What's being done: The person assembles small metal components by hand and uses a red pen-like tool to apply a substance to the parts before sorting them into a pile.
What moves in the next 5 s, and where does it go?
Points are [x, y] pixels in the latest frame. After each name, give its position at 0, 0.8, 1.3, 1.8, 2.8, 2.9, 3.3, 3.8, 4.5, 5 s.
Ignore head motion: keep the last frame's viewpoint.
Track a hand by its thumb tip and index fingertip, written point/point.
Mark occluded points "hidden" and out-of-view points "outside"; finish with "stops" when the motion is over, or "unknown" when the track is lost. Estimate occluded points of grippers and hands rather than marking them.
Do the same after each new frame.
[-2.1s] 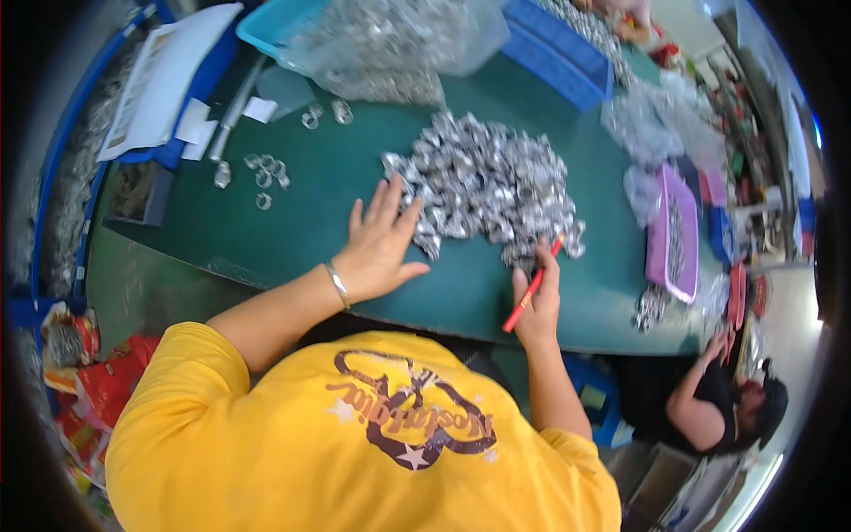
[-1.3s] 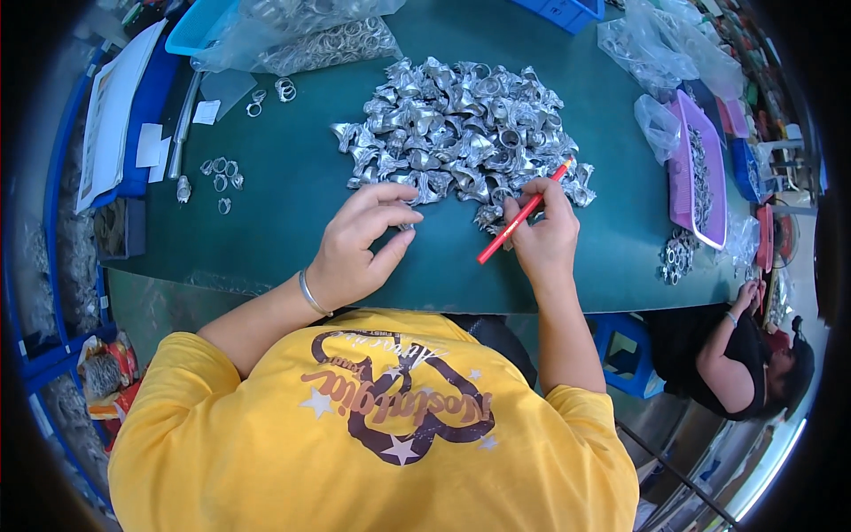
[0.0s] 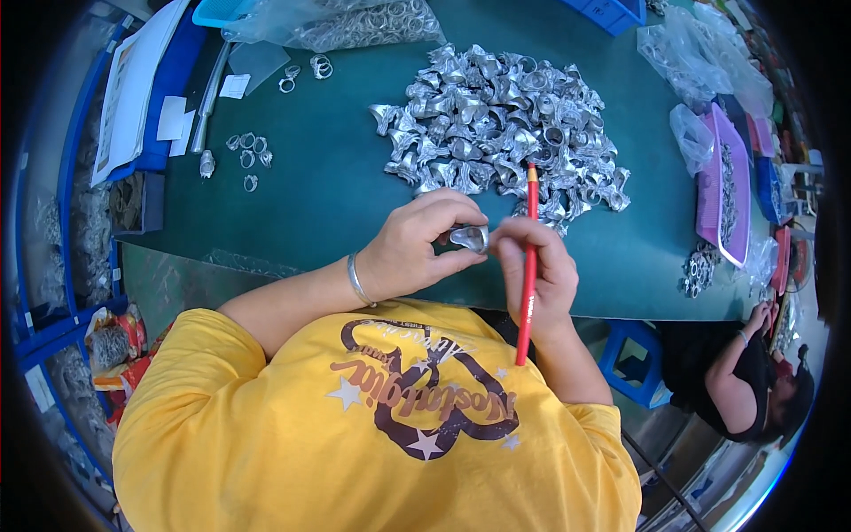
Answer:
red marking pencil: [529, 263] [570, 287] [555, 271] [547, 267] [544, 278] [557, 287] [571, 300] [571, 300] [542, 273] [542, 267]
left hand: [475, 251]/[478, 224] [469, 248]/[476, 226] [470, 248]/[475, 212] [462, 254]/[469, 236] [460, 255]/[467, 247] [459, 254]/[465, 247] [461, 259]/[466, 250] [458, 257]/[464, 250] [455, 250]/[462, 227] [460, 241]/[468, 229]
right hand: [501, 243]/[507, 223] [515, 249]/[527, 258] [519, 242]/[526, 224] [500, 232]/[519, 222] [526, 235]/[530, 209] [540, 243]/[546, 210] [524, 257]/[531, 258] [519, 259]/[524, 262] [496, 251]/[510, 227] [508, 225]/[521, 214]

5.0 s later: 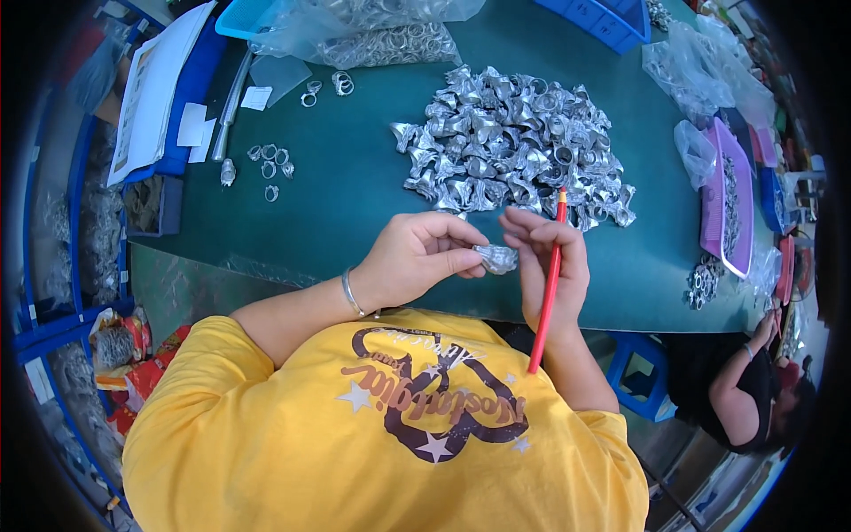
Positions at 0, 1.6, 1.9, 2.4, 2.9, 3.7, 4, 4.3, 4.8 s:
red marking pencil: [552, 281] [557, 279] [527, 262] [554, 286] [556, 311] [523, 268] [531, 271] [549, 278] [549, 293]
silver metal ring: hidden [420, 168] [461, 221] [459, 254] [457, 261] [460, 243] [466, 244] [477, 240] [461, 247]
left hand: [475, 255]/[483, 244] [417, 173]/[413, 160] [459, 241]/[454, 204] [463, 269]/[467, 241] [462, 275]/[469, 248] [469, 266]/[475, 229] [459, 231]/[476, 227] [460, 227]/[481, 224] [448, 242]/[465, 224]
right hand: [520, 240]/[533, 230] [522, 244]/[529, 238] [484, 231]/[501, 210] [523, 240]/[521, 216] [505, 278]/[512, 279] [475, 244]/[488, 234] [479, 242]/[493, 230] [507, 240]/[513, 235] [526, 248]/[520, 232]

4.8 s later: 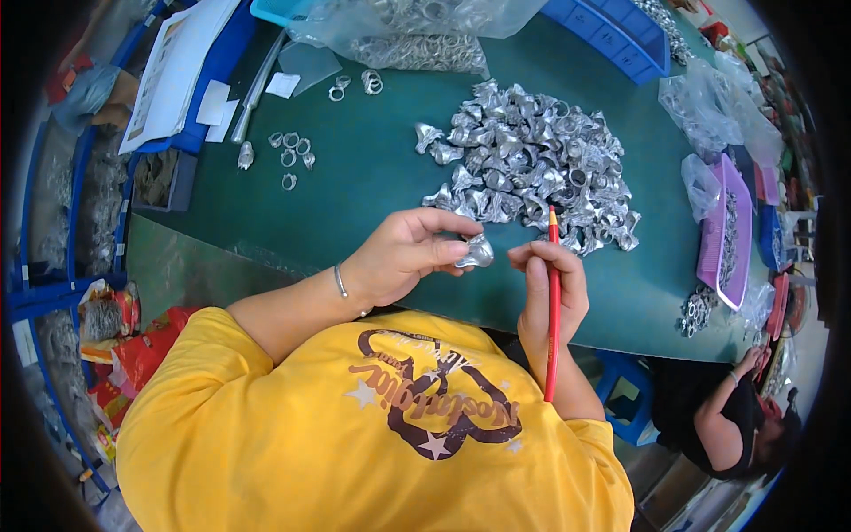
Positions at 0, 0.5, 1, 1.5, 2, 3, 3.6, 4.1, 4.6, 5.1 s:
red marking pencil: [555, 303] [571, 324] [574, 296] [533, 292] [559, 292] [529, 289] [563, 322] [568, 306] [532, 298] [533, 292]
silver metal ring: [475, 251] [477, 248] [472, 238] [502, 259] outside hidden hidden hidden hidden hidden
silver metal ring: [427, 136] [427, 136] [427, 136] [427, 136] [427, 136] [471, 251] [466, 259] [463, 262] [474, 252] [475, 257]
left hand: [464, 246]/[479, 230] [465, 258]/[480, 228] [465, 256]/[475, 218] [469, 242]/[477, 244] outside [471, 269]/[478, 239] [470, 279]/[475, 245] [467, 280]/[473, 249] [471, 277]/[470, 229] [462, 264]/[466, 241]
right hand: [537, 259]/[533, 242] [527, 278]/[535, 279] [550, 247]/[547, 233] [502, 261]/[521, 245] [542, 250]/[561, 244] [506, 242]/[507, 227] [513, 281]/[522, 287] [529, 267]/[528, 266] [482, 276]/[514, 245] [496, 257]/[498, 240]

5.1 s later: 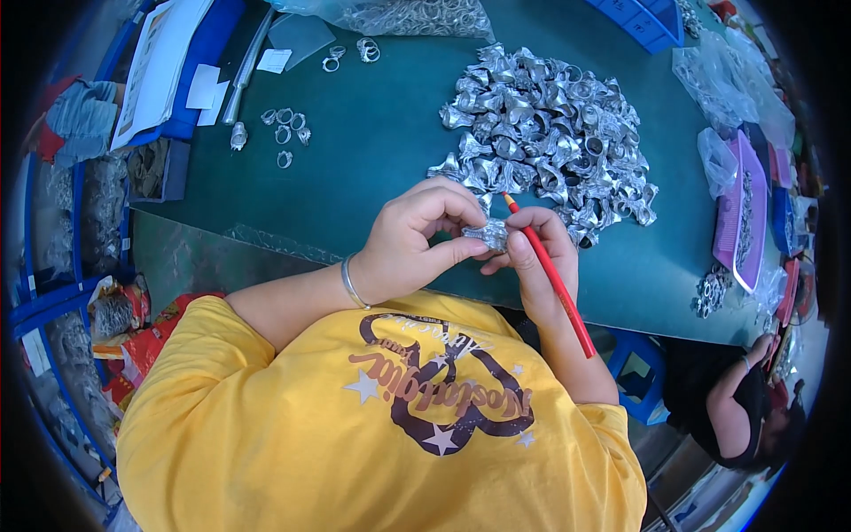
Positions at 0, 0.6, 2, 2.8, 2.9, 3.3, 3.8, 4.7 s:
red marking pencil: [551, 273] [548, 273] [571, 275] [591, 296] [590, 304] [579, 307] [589, 302] [577, 281]
silver metal ring: [455, 117] [455, 117] [458, 123] [492, 232] [493, 233] [482, 237] [484, 239] [479, 233]
left hand: [474, 242]/[478, 217] [476, 234]/[483, 211] [450, 135]/[453, 108] [479, 247]/[488, 218] [479, 247]/[486, 219] [479, 248]/[485, 226] [484, 253]/[489, 228] [484, 256]/[482, 220]
right hand: [511, 235]/[512, 216] [500, 253]/[535, 223] [531, 236]/[544, 225] [551, 253]/[554, 250] [544, 258]/[551, 259] [526, 257]/[535, 259] [536, 258]/[542, 262] [542, 233]/[549, 215]

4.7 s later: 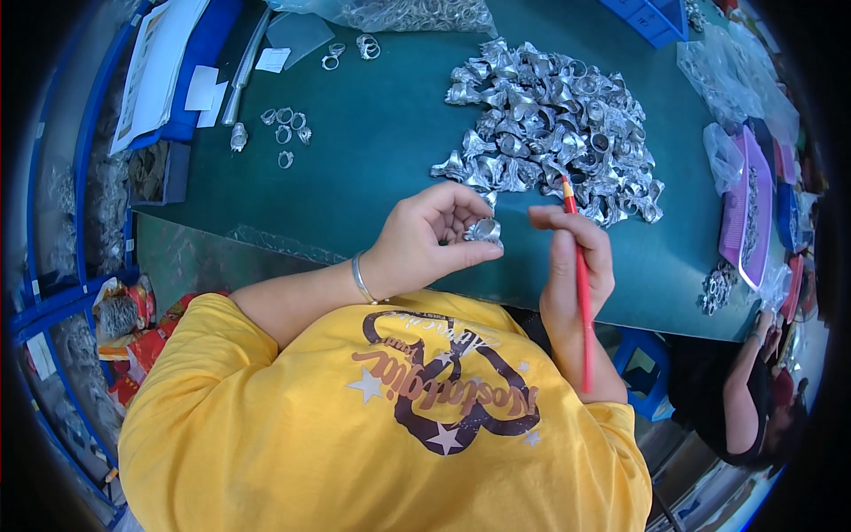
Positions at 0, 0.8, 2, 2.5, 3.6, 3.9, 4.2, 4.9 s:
red marking pencil: [584, 282] [576, 277] [585, 277] [591, 282] [590, 300] [570, 283] [568, 285] [585, 280]
silver metal ring: [484, 233] [506, 240] hidden hidden hidden hidden hidden hidden
silver metal ring: [460, 94] [460, 94] [463, 108] [493, 223] [485, 240] [492, 231] [509, 231] [547, 115]
left hand: [489, 256]/[488, 219] [488, 223]/[494, 210] [458, 120]/[452, 100] [483, 240]/[492, 209] [479, 247]/[495, 231] [491, 242]/[492, 217] [487, 232]/[494, 229] [516, 145]/[525, 117]
right hand: [548, 233]/[556, 214] [544, 226]/[537, 221] [551, 233]/[556, 223] [551, 231]/[554, 200] [532, 253]/[538, 255] [529, 243]/[544, 225] [517, 245]/[546, 235] [544, 231]/[553, 238]

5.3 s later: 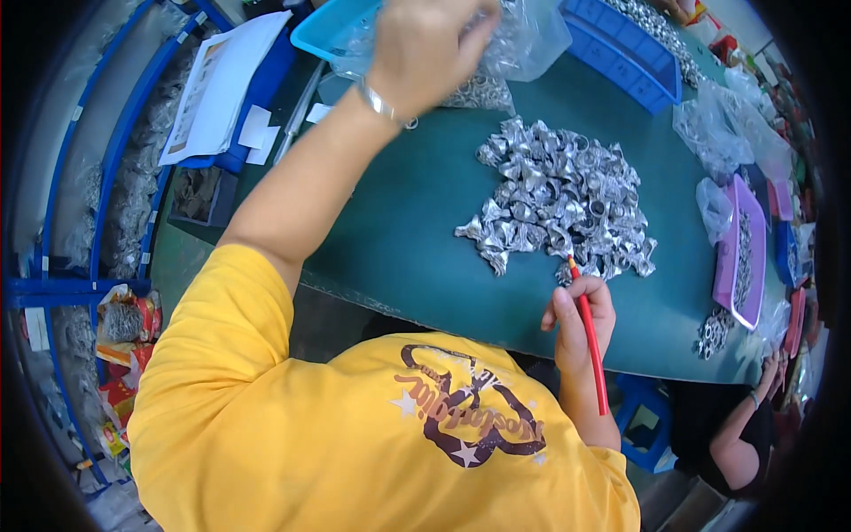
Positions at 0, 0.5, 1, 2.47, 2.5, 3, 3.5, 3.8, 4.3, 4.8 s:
red marking pencil: [590, 331] [582, 324] [559, 313] [581, 356] [582, 356] [579, 357] [576, 357] [588, 358] [583, 356] [549, 320]
silver metal ring: hidden [490, 184] [514, 273] [509, 282] [509, 282] [506, 284] [502, 284] [504, 280] [502, 287] [508, 281]
left hand: [485, 22]/[487, 14] [494, 201]/[495, 178] [503, 295]/[512, 257] [506, 297]/[516, 269] [506, 298]/[516, 269] [504, 297]/[515, 273] [502, 299]/[515, 274] [499, 295]/[513, 269] [496, 297]/[509, 272] [504, 299]/[511, 270]
right hand: [556, 290]/[568, 294] [548, 281]/[558, 282] [515, 287]/[551, 267] [540, 313]/[552, 310] [540, 312]/[552, 310] [537, 311]/[549, 309] [536, 311]/[547, 308] [546, 316]/[557, 313] [542, 314]/[552, 311] [514, 301]/[542, 280]

